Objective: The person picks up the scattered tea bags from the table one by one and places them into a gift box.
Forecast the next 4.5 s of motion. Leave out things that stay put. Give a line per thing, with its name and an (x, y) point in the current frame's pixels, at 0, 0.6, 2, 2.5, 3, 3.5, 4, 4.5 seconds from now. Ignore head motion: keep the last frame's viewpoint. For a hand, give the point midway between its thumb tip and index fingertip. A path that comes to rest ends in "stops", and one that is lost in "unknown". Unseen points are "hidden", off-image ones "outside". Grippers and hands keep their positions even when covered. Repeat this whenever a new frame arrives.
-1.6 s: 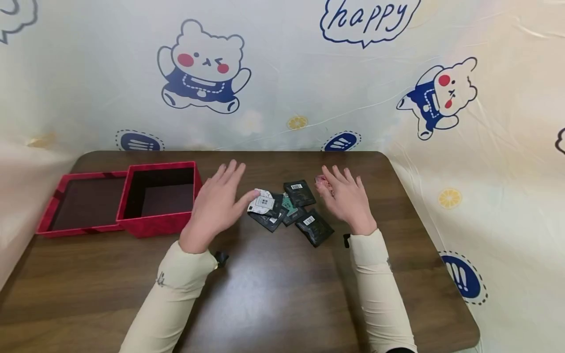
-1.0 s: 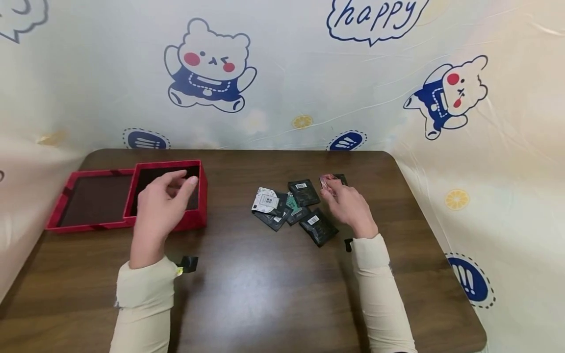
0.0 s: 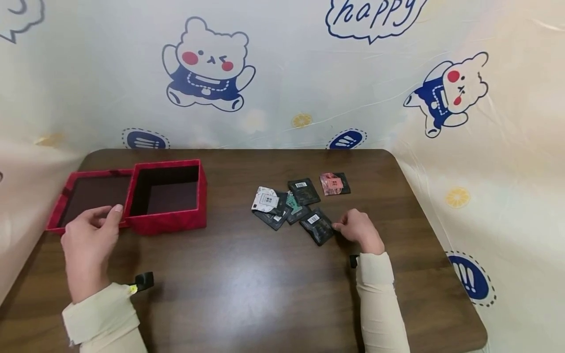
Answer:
black tea bag with barcode: (319, 227) (319, 226) (323, 206) (310, 199) (289, 191) (261, 184) (233, 177) (190, 179)
left hand: (106, 209) (119, 211) stops
right hand: (329, 229) (326, 235) (338, 206) (324, 200) (301, 190) (274, 182) (245, 175) (205, 174)

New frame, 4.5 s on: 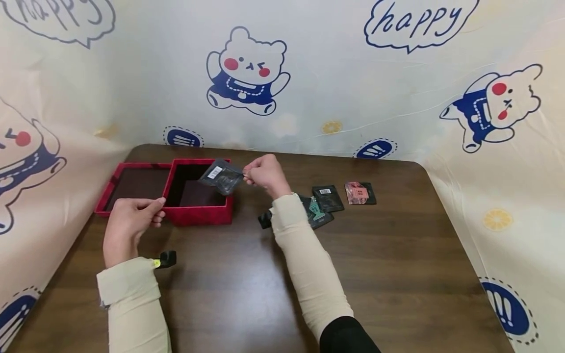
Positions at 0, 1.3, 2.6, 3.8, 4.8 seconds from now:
black tea bag with barcode: (222, 176) (211, 191) stops
right hand: (236, 173) (206, 177) (220, 170) (305, 173) (303, 198)

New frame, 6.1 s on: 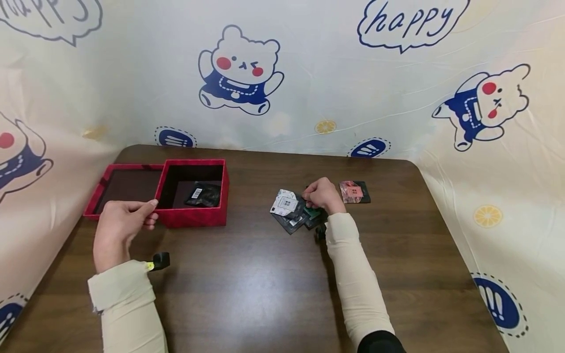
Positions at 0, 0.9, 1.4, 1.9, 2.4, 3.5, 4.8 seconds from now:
white and black tea bag: (287, 204) (278, 183) (254, 179) (222, 174) (203, 179) (200, 191) (203, 193)
right hand: (295, 197) (288, 177) (265, 172) (235, 167) (212, 173) (199, 184) (271, 186)

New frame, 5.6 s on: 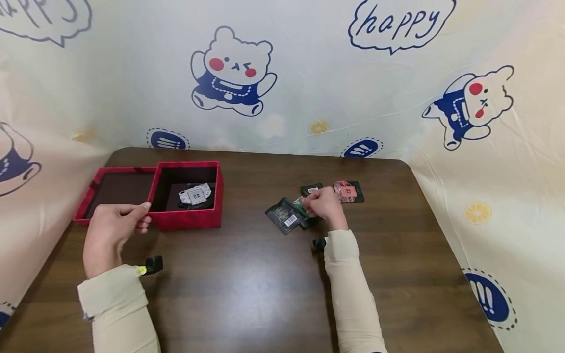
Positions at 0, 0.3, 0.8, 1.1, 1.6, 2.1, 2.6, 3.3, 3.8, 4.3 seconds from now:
black tea bag with barcode: (285, 216) (285, 216) (285, 216) (283, 219) (282, 219) (285, 216) (289, 197) (274, 180) (258, 176) (235, 175)
right hand: (295, 204) (296, 214) (295, 217) (296, 216) (291, 224) (294, 217) (301, 196) (286, 180) (270, 176) (248, 173)

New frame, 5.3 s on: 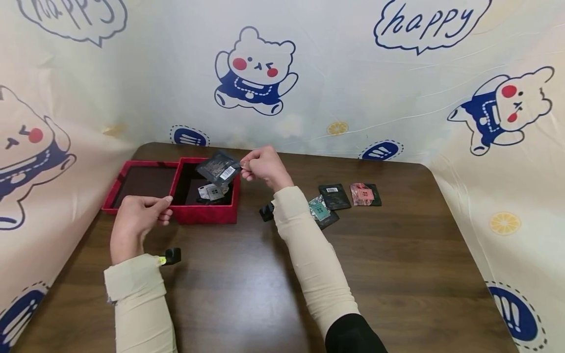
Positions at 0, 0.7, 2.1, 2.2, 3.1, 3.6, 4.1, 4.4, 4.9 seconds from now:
black tea bag with barcode: (220, 169) (213, 179) (212, 193) stops
black tea bag with barcode: (334, 196) (334, 196) (334, 196) (334, 196) (334, 196) (334, 196) (334, 196) (341, 196) (345, 196)
right hand: (234, 167) (221, 173) (243, 174) (252, 174) (314, 187) (342, 188) (343, 202) stops

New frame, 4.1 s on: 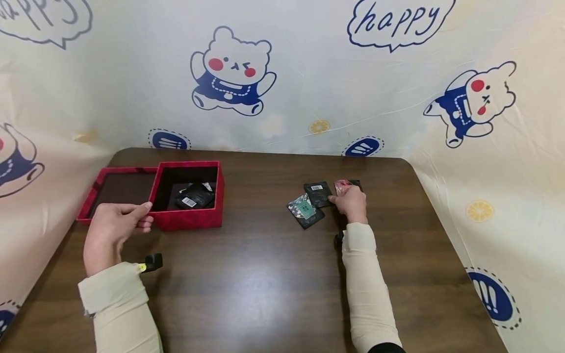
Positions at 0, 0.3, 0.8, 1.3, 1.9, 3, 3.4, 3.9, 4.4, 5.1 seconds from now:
black tea bag with barcode: (319, 194) (320, 193) (323, 193) (323, 188) (322, 166) (269, 165) (246, 166) (219, 169) (193, 176) (192, 190)
right hand: (328, 199) (328, 198) (328, 198) (325, 193) (328, 173) (278, 170) (257, 172) (232, 172) (207, 175) (193, 184)

